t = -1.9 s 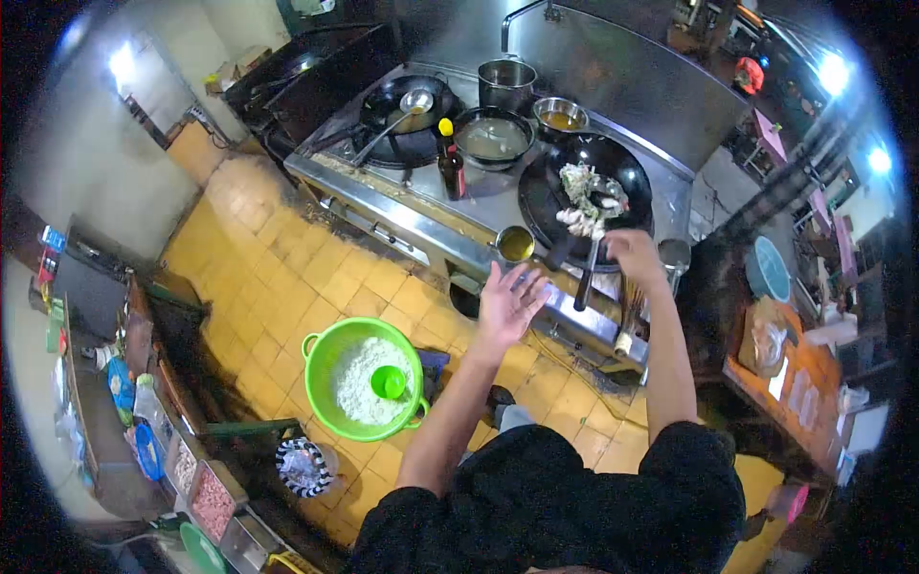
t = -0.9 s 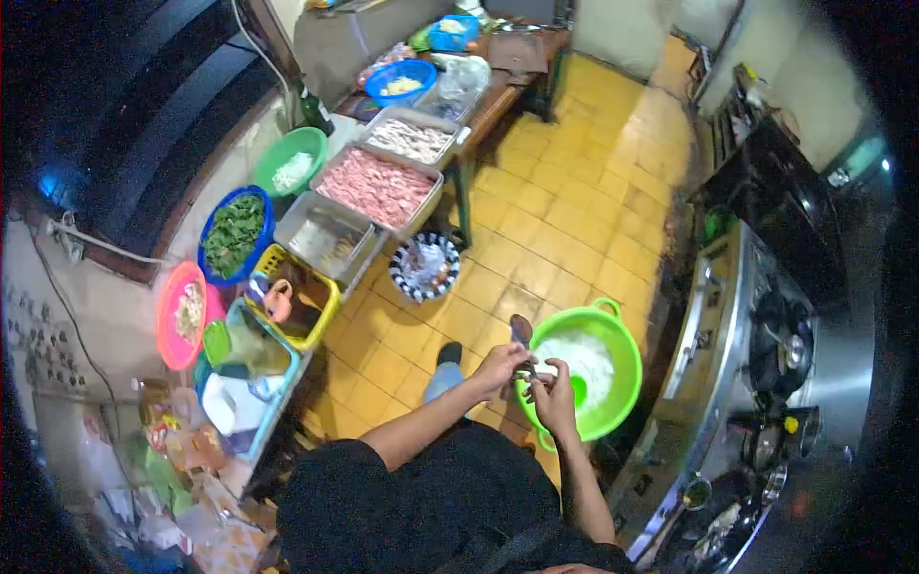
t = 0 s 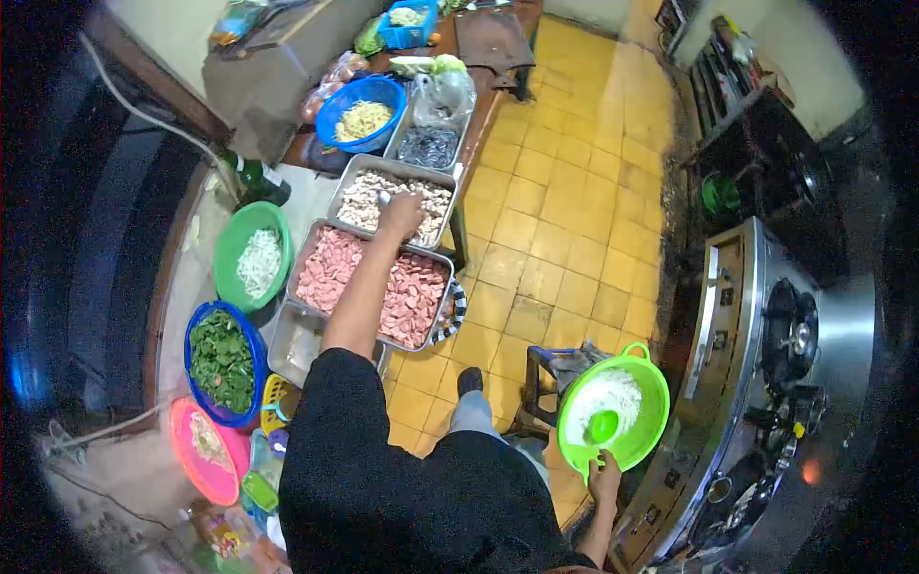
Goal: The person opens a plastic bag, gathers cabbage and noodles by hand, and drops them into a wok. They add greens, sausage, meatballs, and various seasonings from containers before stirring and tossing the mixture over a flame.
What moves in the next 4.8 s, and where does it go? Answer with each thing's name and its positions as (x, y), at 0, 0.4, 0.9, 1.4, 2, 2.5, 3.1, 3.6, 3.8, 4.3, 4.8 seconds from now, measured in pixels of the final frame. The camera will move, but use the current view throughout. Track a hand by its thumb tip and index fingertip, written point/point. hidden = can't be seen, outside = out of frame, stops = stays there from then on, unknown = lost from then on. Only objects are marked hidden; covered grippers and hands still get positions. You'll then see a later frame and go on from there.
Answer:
long steel ladle with dark grip: (712, 523) (712, 523) (712, 523) (712, 523) (712, 523) (712, 523) (712, 523) (712, 523) (698, 525) (743, 521) (807, 445)
left hand: (418, 211)/(416, 201) (420, 220)/(419, 221) (445, 188)/(444, 183) (738, 491)/(735, 494) (763, 475)/(759, 471) (738, 422)/(734, 418) (793, 400)/(792, 398) (777, 406)/(782, 405) (769, 408)/(772, 408) (771, 405)/(770, 405) (801, 396)/(801, 392)
right hand: (593, 462)/(603, 450) (596, 479)/(604, 473) (618, 516)/(627, 507) (646, 558)/(652, 551) (729, 539)/(730, 534) (768, 425)/(770, 421) (767, 422)/(765, 420) (718, 532)/(724, 535) (693, 541)/(690, 541) (740, 548)/(738, 546) (810, 468)/(808, 471)

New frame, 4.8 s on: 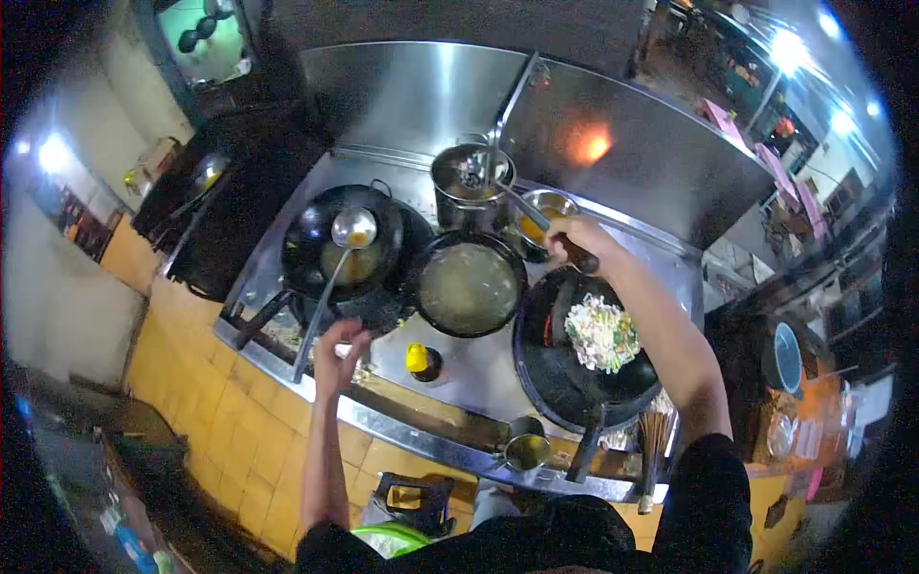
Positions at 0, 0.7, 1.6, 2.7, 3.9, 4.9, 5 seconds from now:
long steel ladle with dark grip: (520, 204) (496, 194) (653, 355) (637, 394) (640, 409) (653, 376) (661, 388)
left hand: (364, 339)/(358, 336) (376, 552)/(372, 553) (395, 508)/(396, 513) (568, 485)/(558, 474) (640, 514)/(634, 516) (609, 456)/(603, 452) (608, 455)/(600, 450)
right hand: (551, 232)/(556, 240) (506, 223)/(507, 229) (686, 425)/(681, 421) (679, 455)/(676, 445) (680, 491)/(682, 466) (659, 449)/(663, 429) (669, 453)/(678, 440)

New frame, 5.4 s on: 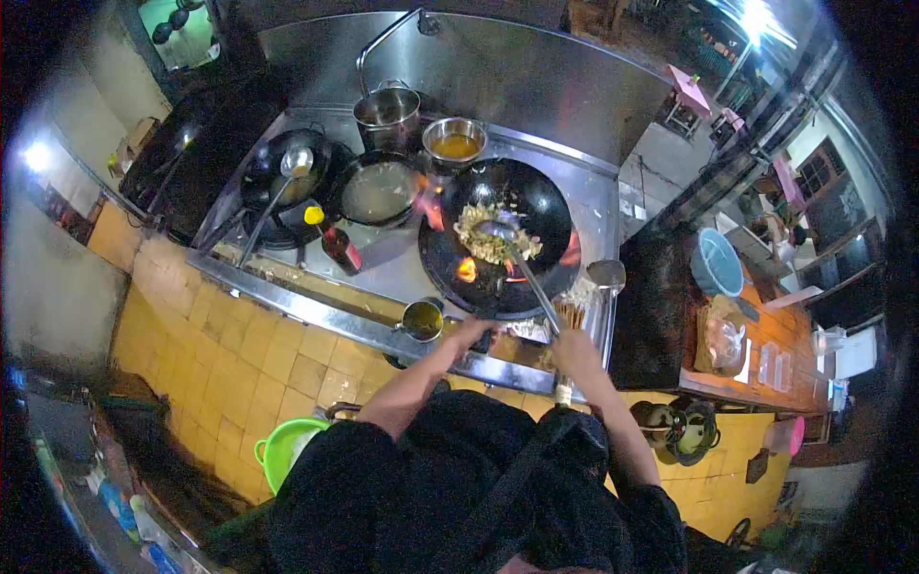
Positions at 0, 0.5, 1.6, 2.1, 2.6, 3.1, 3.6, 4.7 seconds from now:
long steel ladle with dark grip: (528, 276) (534, 295) (534, 291) (542, 285) (540, 297) (560, 258) (536, 268) (539, 287)
left hand: (501, 323)/(500, 331) (511, 326)/(510, 335) (502, 333)/(498, 344) (537, 322)/(533, 334) (525, 336)/(521, 345) (500, 327)/(499, 333) (498, 321)/(493, 322) (538, 363)/(533, 375)
right hand: (557, 340)/(560, 320) (584, 356)/(581, 328) (572, 358)/(574, 329) (589, 348)/(587, 319) (582, 367)/(580, 338) (575, 335)/(586, 304) (551, 320)/(553, 316) (581, 355)/(582, 324)

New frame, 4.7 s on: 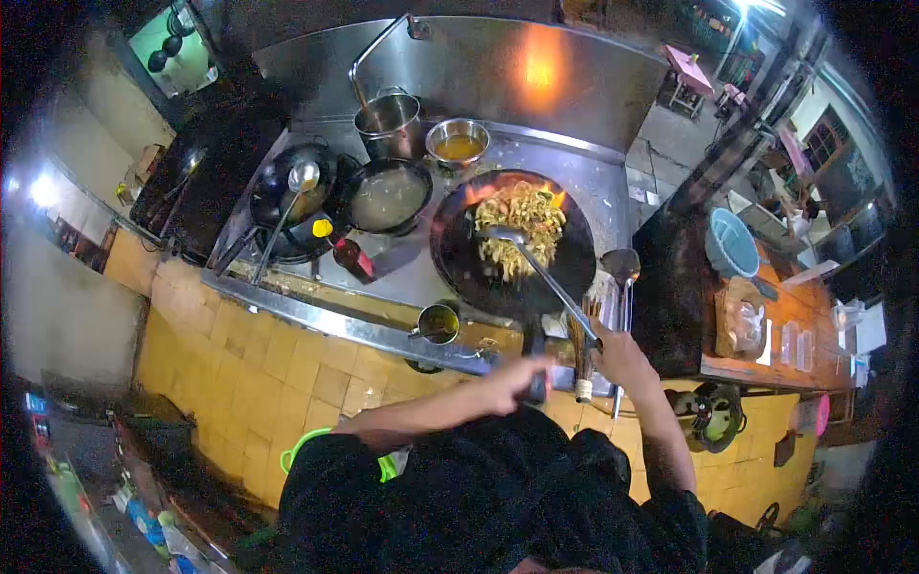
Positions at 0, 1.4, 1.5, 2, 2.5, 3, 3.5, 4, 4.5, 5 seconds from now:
long steel ladle with dark grip: (550, 283) (553, 282) (555, 292) (569, 260) (563, 256) (530, 261) (543, 276) (544, 273) (535, 269) (543, 273)
left hand: (553, 359)/(549, 372) (545, 362)/(543, 371) (541, 342)/(539, 351) (515, 328)/(511, 331) (513, 322)/(500, 322) (523, 309)/(525, 321) (550, 356)/(547, 366) (533, 358)/(528, 368) (526, 316)/(527, 320) (546, 360)/(544, 371)
right hand: (597, 348)/(596, 317) (603, 353)/(600, 322) (605, 355)/(600, 324) (596, 339)/(603, 308) (556, 316)/(565, 300) (567, 326)/(571, 305) (600, 355)/(602, 325) (583, 351)/(584, 319) (582, 327)/(576, 302) (595, 353)/(595, 319)

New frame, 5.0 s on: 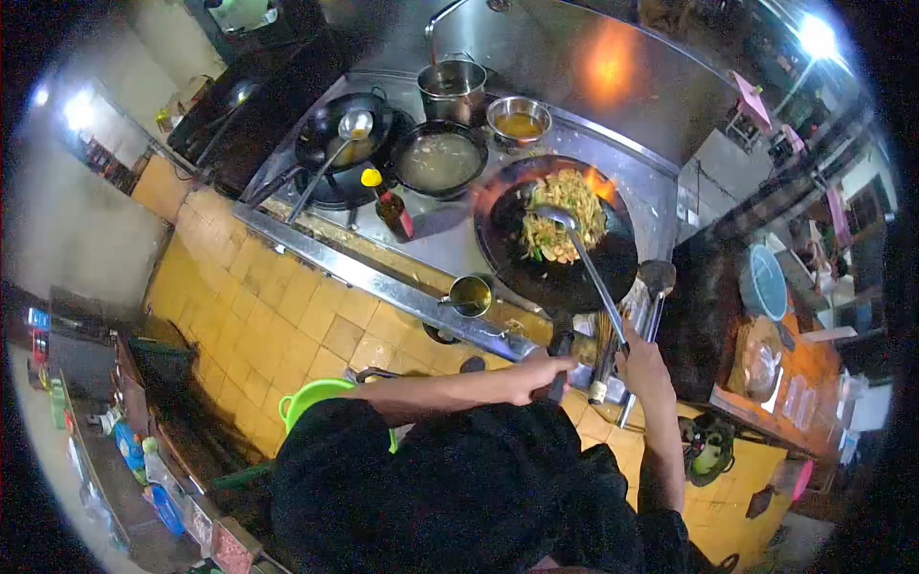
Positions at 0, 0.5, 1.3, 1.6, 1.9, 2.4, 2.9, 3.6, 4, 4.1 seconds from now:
long steel ladle with dark grip: (589, 267) (629, 263) (593, 255) (590, 263) (596, 284) (594, 302) (594, 298) (596, 307) (594, 296) (596, 290)
left hand: (574, 355)/(570, 366) (551, 334)/(545, 343) (542, 309)/(536, 306) (547, 301)/(548, 307) (585, 318)/(576, 326) (556, 321)/(549, 329) (558, 342)/(552, 350) (558, 315)/(553, 328) (559, 314)/(552, 325) (556, 337)/(549, 347)
right hand: (623, 358)/(629, 324) (648, 361)/(661, 326) (606, 321)/(606, 312) (605, 333)/(609, 313) (637, 358)/(639, 329) (613, 376)/(619, 349) (615, 368)/(617, 352) (618, 376)/(620, 357) (614, 367)/(618, 351) (616, 365)/(621, 349)

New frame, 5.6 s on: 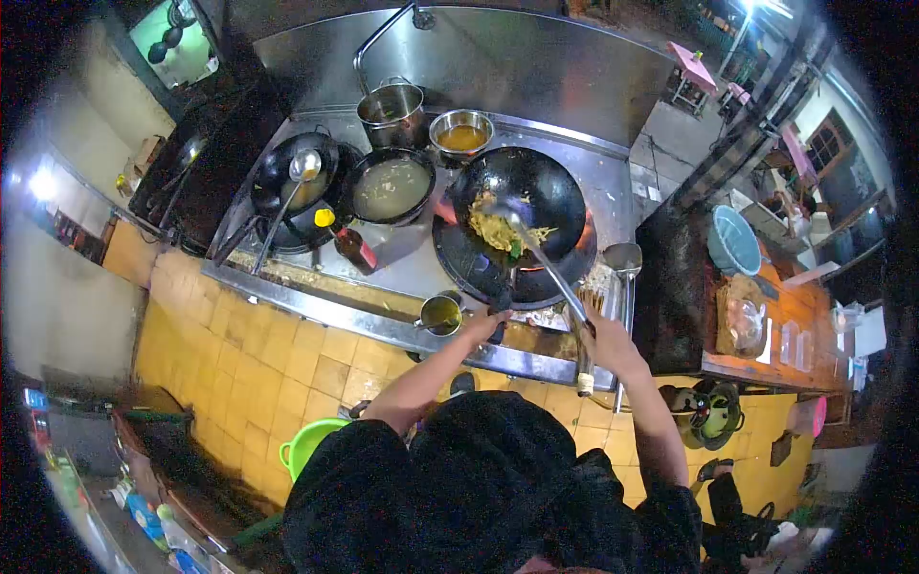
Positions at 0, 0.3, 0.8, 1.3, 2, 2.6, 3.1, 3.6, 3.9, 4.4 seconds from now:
long steel ladle with dark grip: (540, 255) (540, 265) (547, 272) (571, 250) (539, 244) (546, 271) (539, 278) (568, 248) (556, 257) (527, 244)
left hand: (508, 312)/(506, 315) (530, 304)/(530, 313) (551, 357)/(546, 366) (527, 330)/(524, 337) (509, 319)/(504, 331) (555, 309)/(555, 318) (542, 337)/(537, 353) (523, 319)/(520, 325) (504, 336)/(497, 322) (351, 261)/(340, 259)
right hand: (587, 332)/(589, 302) (589, 328)/(582, 306) (599, 354)/(602, 322) (614, 339)/(623, 309) (564, 311)/(563, 298) (614, 338)/(616, 310) (592, 363)/(597, 330) (598, 334)/(608, 307) (571, 316)/(582, 287) (563, 324)/(575, 304)

